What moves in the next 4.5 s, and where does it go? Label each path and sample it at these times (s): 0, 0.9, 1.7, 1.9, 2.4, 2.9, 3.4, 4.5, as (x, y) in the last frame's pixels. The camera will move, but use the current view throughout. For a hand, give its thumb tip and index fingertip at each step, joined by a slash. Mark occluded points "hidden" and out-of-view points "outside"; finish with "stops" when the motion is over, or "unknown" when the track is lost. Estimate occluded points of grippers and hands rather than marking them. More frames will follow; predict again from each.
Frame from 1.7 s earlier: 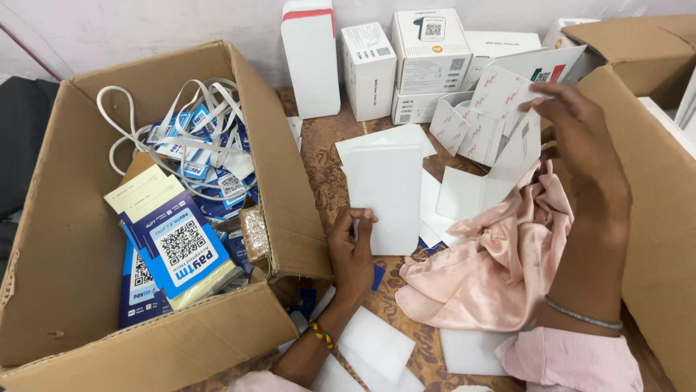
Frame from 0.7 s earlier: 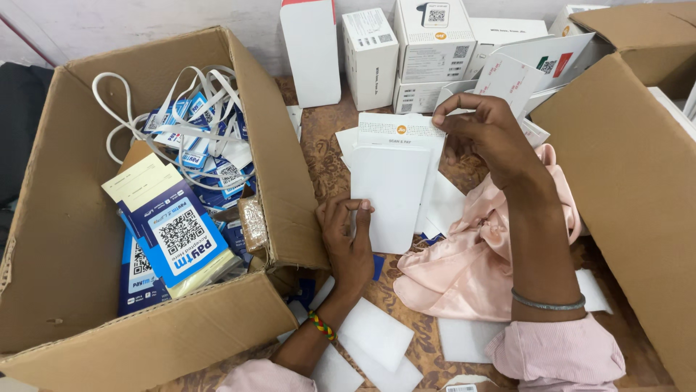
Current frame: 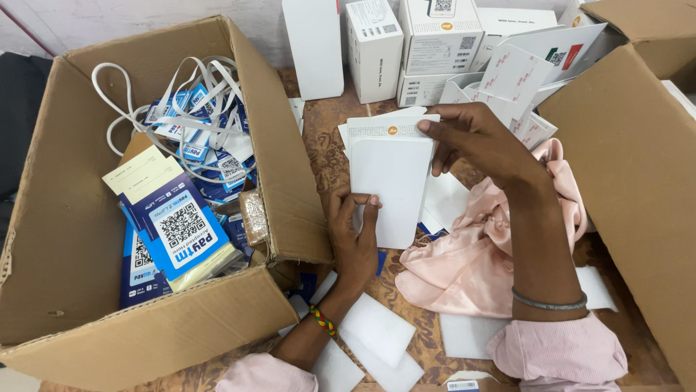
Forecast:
BHIM UPI QR code stand: (391, 132) (476, 157) (372, 184) (383, 188) (382, 181) (381, 193) stops
stack of plain white stands: (388, 194) (350, 173) (329, 166) (336, 168) (377, 126) (382, 151) stops
bunch of white stands with red and green labels: (524, 74) (524, 74) (524, 74) (524, 74) (524, 74) (524, 74) (498, 108) (473, 102)
left hand: (375, 199)/(377, 208) (338, 194)/(351, 201) (332, 206)/(344, 218) (334, 205)/(345, 216) (352, 205)/(361, 216) (361, 202)/(365, 217) stops
right hand: (422, 125)/(414, 134) (507, 96)/(498, 109) (396, 136)/(390, 140) (395, 164)/(398, 162) (401, 162)/(411, 178) (525, 89)/(560, 58) (513, 132)/(518, 130) (473, 121)/(485, 100)

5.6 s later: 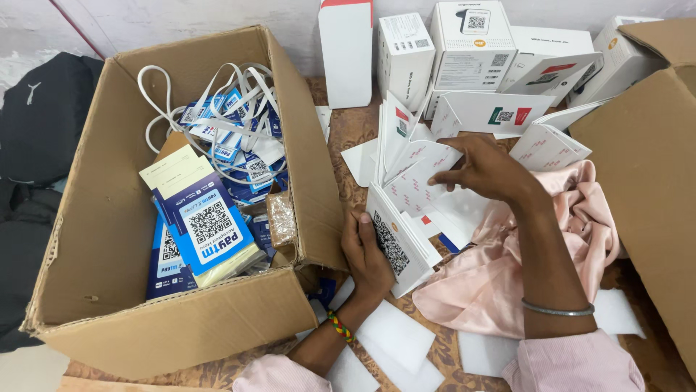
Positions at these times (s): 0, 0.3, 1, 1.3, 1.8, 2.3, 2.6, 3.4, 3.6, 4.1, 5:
bunch of white stands with red and green labels: (415, 163) (420, 156) (402, 155) (404, 157) (397, 143) (407, 167) (415, 137) (397, 138) (384, 132) (403, 158) (425, 147)
right hand: (432, 181)/(430, 157) (460, 167)/(460, 142) (424, 152)/(410, 139) (417, 183)/(404, 168) (438, 154)/(429, 145) (457, 163)/(448, 143) (475, 135)/(468, 112) (426, 160)/(413, 152) (416, 170)/(405, 156) (387, 173)/(380, 171) (438, 178)/(438, 149)

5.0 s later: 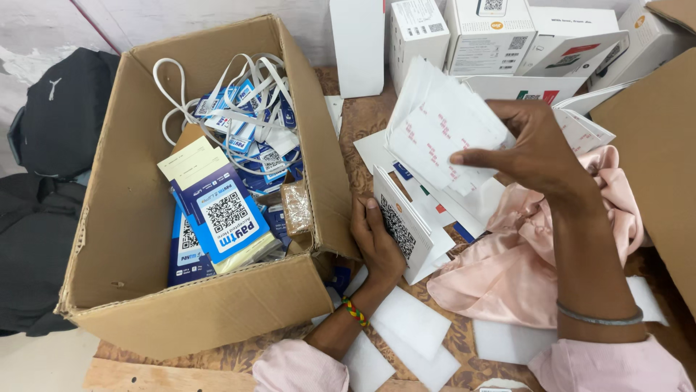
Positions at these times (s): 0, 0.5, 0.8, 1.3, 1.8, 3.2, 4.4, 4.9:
BHIM UPI QR code stand: (400, 226) (403, 224) (411, 219) (411, 220) (412, 226) (409, 225) (363, 47) (349, 62)
stack of plain white stands: (425, 219) (417, 208) (429, 198) (429, 198) (429, 201) (425, 197) outside (336, 17)
bunch of white stands with red and green labels: (444, 131) (440, 179) (431, 162) (436, 171) (422, 170) (434, 188) outside (341, 1)
left hand: (368, 200)/(383, 212) (373, 196)/(386, 205) (379, 195)/(388, 208) (375, 194)/(386, 206) (367, 193)/(381, 205) (369, 190)/(375, 195) (372, 179)/(382, 181) (373, 177)/(386, 189)
right hand: (456, 162)/(456, 133) (455, 220)/(467, 206) (449, 232)/(446, 213) (464, 241)/(467, 225) (452, 240)/(449, 232) (407, 281)/(411, 244) (380, 36)/(386, 41) (382, 34)/(383, 36)

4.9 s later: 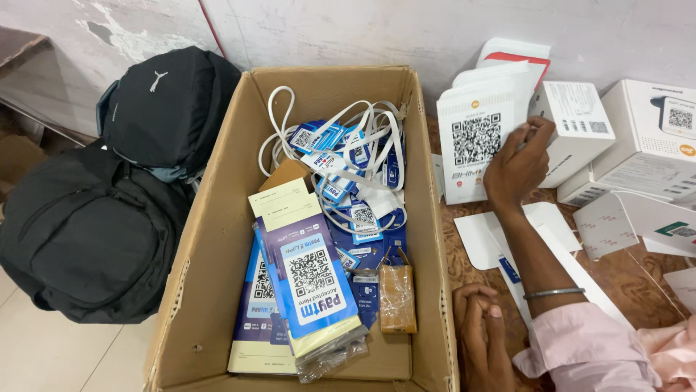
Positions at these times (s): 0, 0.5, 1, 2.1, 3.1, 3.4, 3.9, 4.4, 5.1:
BHIM UPI QR code stand: (476, 140) (490, 169) (500, 120) (482, 157) (630, 274) (615, 331) (606, 343) (625, 357) (597, 348)
stack of plain white stands: (478, 91) (505, 120) (509, 79) hidden hidden hidden hidden hidden hidden
bunch of white stands with red and green labels: (492, 76) (516, 103) (513, 69) hidden hidden hidden hidden hidden hidden
white stands with red stripe: (515, 59) (515, 59) (515, 59) (502, 85) (573, 255) (600, 313) (593, 329) (527, 313) (604, 329)
left hand: (492, 302)/(500, 316) (491, 303)/(497, 318) (488, 304)/(497, 317) (488, 304)/(494, 314) (523, 336)/(523, 341) (565, 373)/(557, 362) (544, 359)/(549, 348) (529, 345)/(528, 337) (560, 388)/(565, 373)
right hand: (531, 126)/(528, 126) (482, 166)/(548, 149) (456, 132)/(558, 101) (474, 95)/(563, 49) (556, 263)/(674, 198) (556, 332)/(659, 261) (554, 356)/(669, 292) (565, 356)/(691, 308) (536, 339)/(695, 302)

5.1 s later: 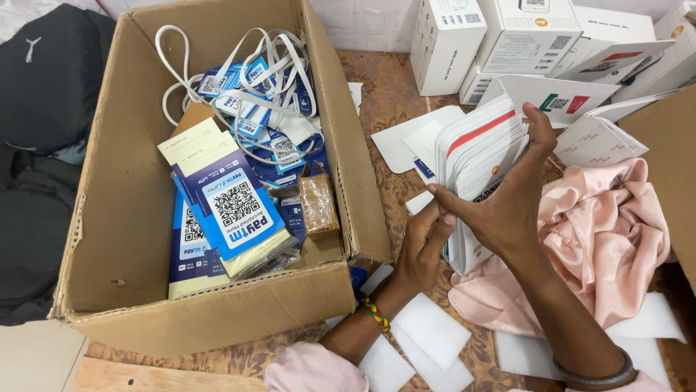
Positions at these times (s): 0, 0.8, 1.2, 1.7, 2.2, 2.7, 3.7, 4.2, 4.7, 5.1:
BHIM UPI QR code stand: (489, 192) (486, 169) (485, 157) (402, 81) (387, 51) (393, 38) stops
white stands with red stripe: (470, 152) (521, 150) (472, 109) outside outside outside outside hidden hidden hidden
long white folded card: (431, 147) (431, 147) (431, 147) (431, 147) (431, 147) (431, 147) (431, 147) (505, 174) (503, 161) (537, 146)
left hand: (451, 214)/(462, 212) (450, 211)/(455, 215) (425, 186)/(430, 199) (416, 182)/(424, 198) (419, 192)/(424, 205) (421, 180)/(427, 200) (445, 194)/(451, 189) (440, 194)/(447, 190) stops
right hand: (434, 189)/(531, 113) (472, 164)/(577, 88) (444, 140)/(516, 45) (377, 23)/outside outside (386, 23)/outside (499, 234)/(527, 175) (511, 228)/(527, 176) (530, 216)/(538, 173) (559, 192)/(545, 171)

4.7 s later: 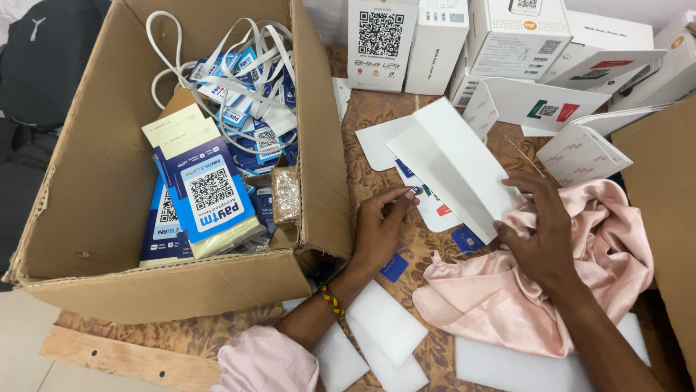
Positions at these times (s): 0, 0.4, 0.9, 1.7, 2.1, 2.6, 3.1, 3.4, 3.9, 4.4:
long white folded card: (459, 166) (502, 153) (438, 193) (483, 172) (440, 195) (443, 194) (441, 184) (441, 185) (440, 191) (464, 179)
left hand: (411, 196)/(418, 192) (413, 198)/(418, 192) (415, 206)/(416, 200) (409, 218)/(407, 211) (410, 217)/(407, 213) (409, 217)/(407, 212) (408, 218)/(406, 211) (408, 217)/(405, 211) (409, 218)/(407, 212) (417, 212)/(417, 209)
right hand: (498, 225)/(508, 182) (533, 203)/(521, 181) (473, 240)/(478, 200) (505, 217)/(504, 216) (462, 248)/(464, 241) (462, 256)/(461, 251) (463, 253)/(457, 246) (460, 259)/(455, 242) (461, 249)/(463, 256) (477, 234)/(476, 250)

